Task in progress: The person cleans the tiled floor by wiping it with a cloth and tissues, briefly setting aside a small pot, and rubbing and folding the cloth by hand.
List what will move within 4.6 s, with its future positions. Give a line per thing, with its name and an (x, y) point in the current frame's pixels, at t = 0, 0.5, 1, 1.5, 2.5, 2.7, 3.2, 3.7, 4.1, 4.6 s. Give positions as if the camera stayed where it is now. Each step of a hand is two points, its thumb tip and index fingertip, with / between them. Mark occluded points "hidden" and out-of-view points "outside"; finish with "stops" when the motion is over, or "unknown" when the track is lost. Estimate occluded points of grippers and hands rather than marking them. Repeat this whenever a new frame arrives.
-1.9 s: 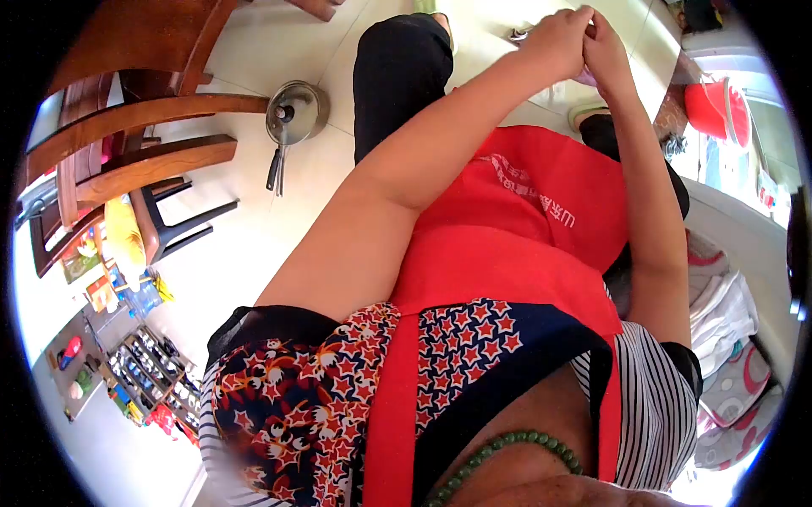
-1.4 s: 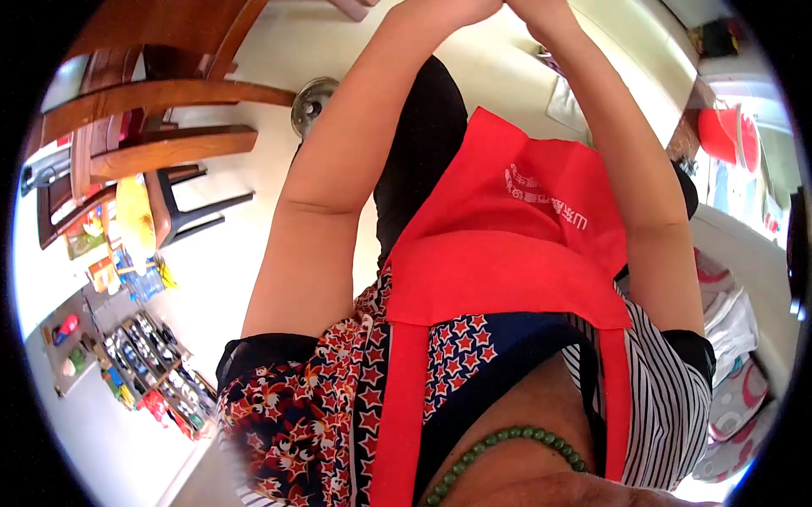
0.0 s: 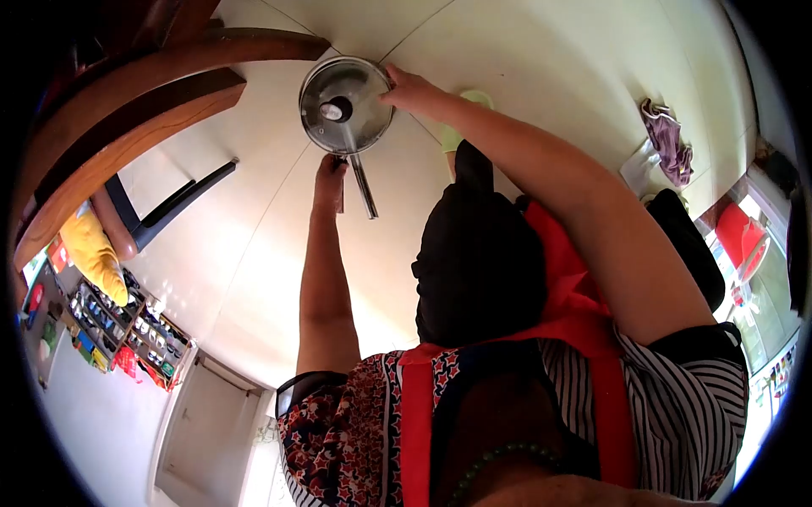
small steel pot with glass lid: (346, 105) (279, 119) (262, 111) stops
purple cloth with daisy: (667, 142) (667, 142) (667, 142) (667, 142) (667, 142) (681, 153) (680, 133) (664, 61) outside outside
left hand: (345, 164)/(344, 156) (302, 166)/(298, 156) (276, 148)/(258, 148) (459, 67)/(449, 35) (646, 131)/(654, 125) (666, 135)/(672, 136) (674, 117)/(674, 122) (664, 63)/(668, 58) outside outside
right hand: (380, 100)/(386, 78) (416, 116)/(424, 110) (478, 104)/(473, 96) (625, 139)/(621, 128) (693, 177)/(689, 167) (674, 174)/(676, 157) (686, 151)/(692, 137) (647, 79)/(663, 66) (597, 17)/outside (487, 16)/outside

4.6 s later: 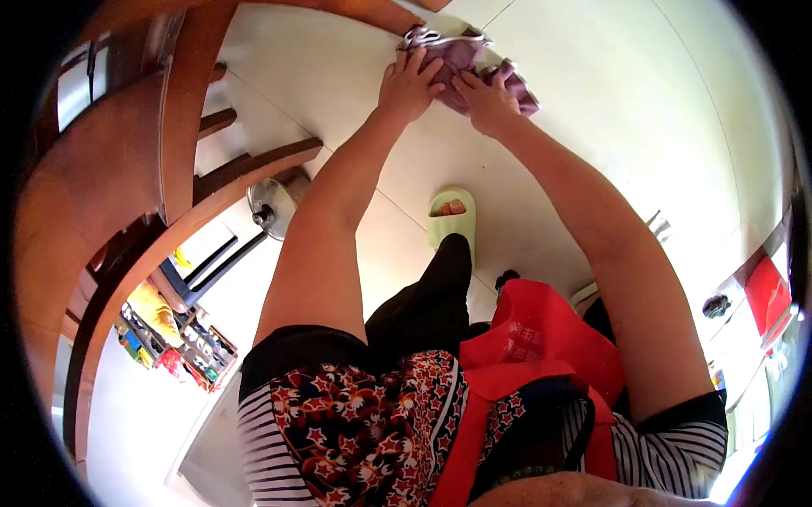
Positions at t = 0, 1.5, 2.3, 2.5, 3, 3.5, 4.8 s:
purple cloth with daisy: (464, 70) (387, 137) (522, 143) (487, 124) (464, 147) (533, 179) (445, 114)
left hand: (441, 86)/(441, 61) (406, 186)/(396, 174) (487, 171)/(499, 159) (445, 145)/(452, 132) (457, 176)/(456, 152) (538, 227)/(536, 214) (469, 163)/(451, 124)
right hand: (474, 105)/(456, 80) (406, 176)/(390, 162) (512, 177)/(512, 154) (469, 149)/(466, 128) (472, 156)/(467, 145) (554, 212)/(549, 203) (452, 136)/(434, 121)

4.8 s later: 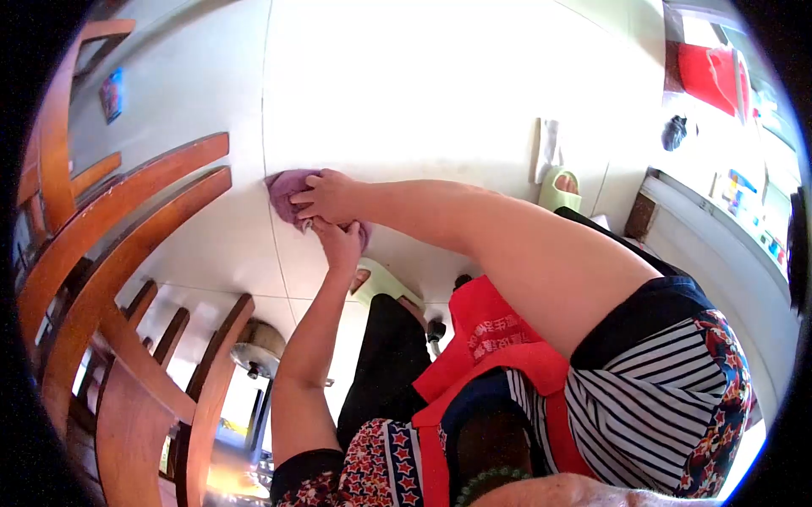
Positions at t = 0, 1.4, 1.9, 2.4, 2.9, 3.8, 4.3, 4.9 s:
purple cloth with daisy: (311, 205) (659, 143) (702, 141) (531, 73) (578, 17) (678, 175) (676, 194) (665, 212)
olive green tissue pack: hidden (635, 259) (635, 259) (635, 259) (635, 259) (635, 259) (635, 259) (605, 264)
left hand: (357, 224)/(320, 209) (588, 150)/(584, 146) (587, 135)/(588, 105) (482, 140)/(466, 117) (529, 63)/(511, 33) (597, 183)/(607, 178) (602, 192)/(612, 180) (571, 207)/(586, 191)
right hand: (324, 220)/(304, 220) (592, 143)/(590, 121) (622, 112)/(619, 88) (474, 139)/(454, 125) (510, 42)/(503, 32) (608, 186)/(615, 179) (601, 182)/(614, 175) (566, 235)/(574, 225)

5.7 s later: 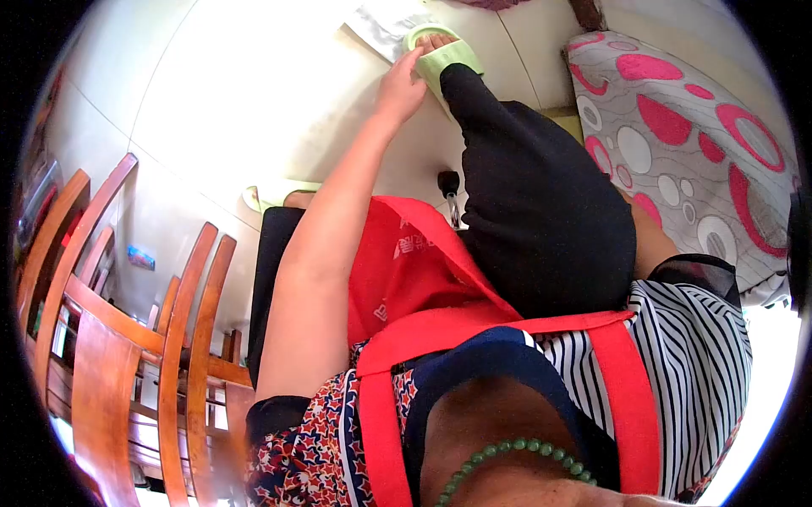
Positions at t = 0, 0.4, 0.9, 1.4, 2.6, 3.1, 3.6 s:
purple cloth with daisy: (492, 3) (492, 3) outside outside (357, 18) stops
white tissue: (384, 28) (384, 28) (372, 69) (352, 85) outside outside (574, 15)
olive green tissue pack: (562, 124) (566, 131) (571, 139) stops
left hand: (419, 80)/(419, 49) (387, 74)/(392, 45) (381, 68)/(385, 63) (356, 93)/(352, 89) (486, 15)/outside (495, 36)/(483, 5) (523, 24)/outside
right hand: (508, 108)/(510, 100) (501, 61)/(499, 51) outside outside outside outside outside/(568, 3)

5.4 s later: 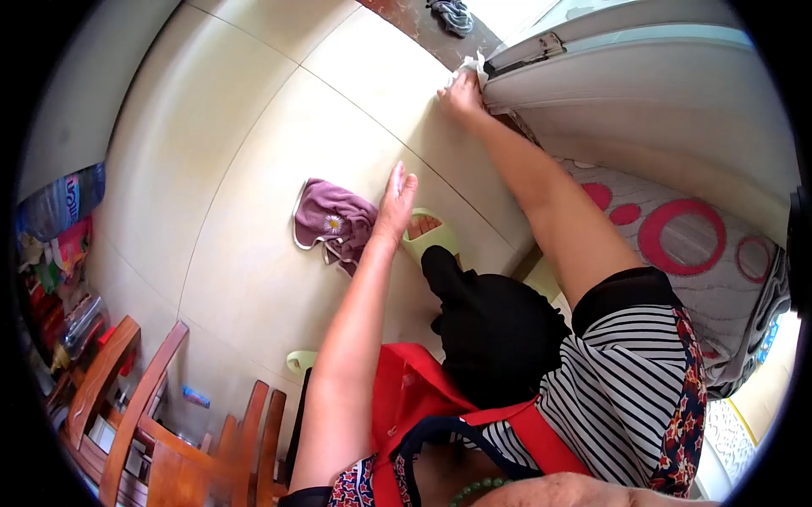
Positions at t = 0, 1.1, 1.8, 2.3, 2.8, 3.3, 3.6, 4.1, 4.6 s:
purple cloth with daisy: (335, 224) (324, 227) (293, 279) (348, 198) (257, 276) (253, 255) (256, 159) (399, 75) (483, 153)
white tissue: (467, 74) hidden (479, 43) stops
left hand: (411, 172)/(400, 163) (321, 246)/(315, 230) (306, 290)/(280, 277) (347, 211)/(355, 196) (276, 308)/(248, 292) (282, 260)/(253, 260) (281, 188)/(259, 173) (370, 177)/(355, 149) (359, 232)/(339, 212)
right hand: (438, 92)/(467, 70) (307, 214)/(304, 204) (316, 272)/(301, 266) (363, 210)/(360, 188) (274, 289)/(249, 283) (272, 268)/(253, 266) (263, 179)/(253, 165) (409, 99)/(406, 71) (483, 176)/(496, 151)

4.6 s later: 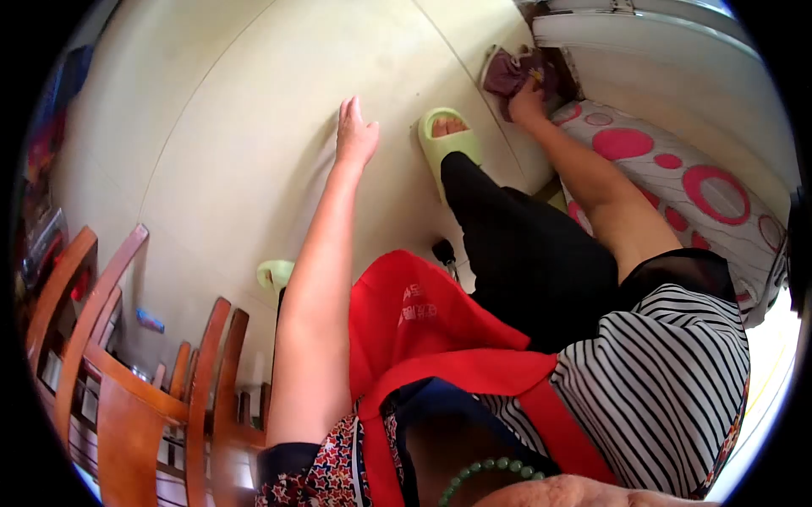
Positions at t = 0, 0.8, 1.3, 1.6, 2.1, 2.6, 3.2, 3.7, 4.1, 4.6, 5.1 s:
purple cloth with daisy: (518, 79) (330, 226) (333, 169) (341, 192) (369, 261) (356, 291) (376, 247) (346, 151) (382, 101) (395, 172) (403, 68)
left hand: (372, 121)/(353, 96) (327, 220)/(310, 220) (354, 165)/(333, 144) (320, 173)/(324, 163) (384, 246)/(370, 246) (360, 284)/(365, 278) (376, 234)/(369, 238) (366, 151)/(343, 134) (373, 96)/(371, 81) (416, 200)/(400, 173) (392, 101)/(399, 67)
right hand: (515, 99)/(533, 79) (362, 231)/(341, 233) (377, 183)/(351, 178) (347, 176)/(336, 174) (378, 280)/(363, 265) (382, 310)/(370, 316) (408, 248)/(398, 254) (395, 162)/(367, 164) (406, 117)/(381, 116) (432, 197)/(423, 198) (422, 112)/(402, 103)

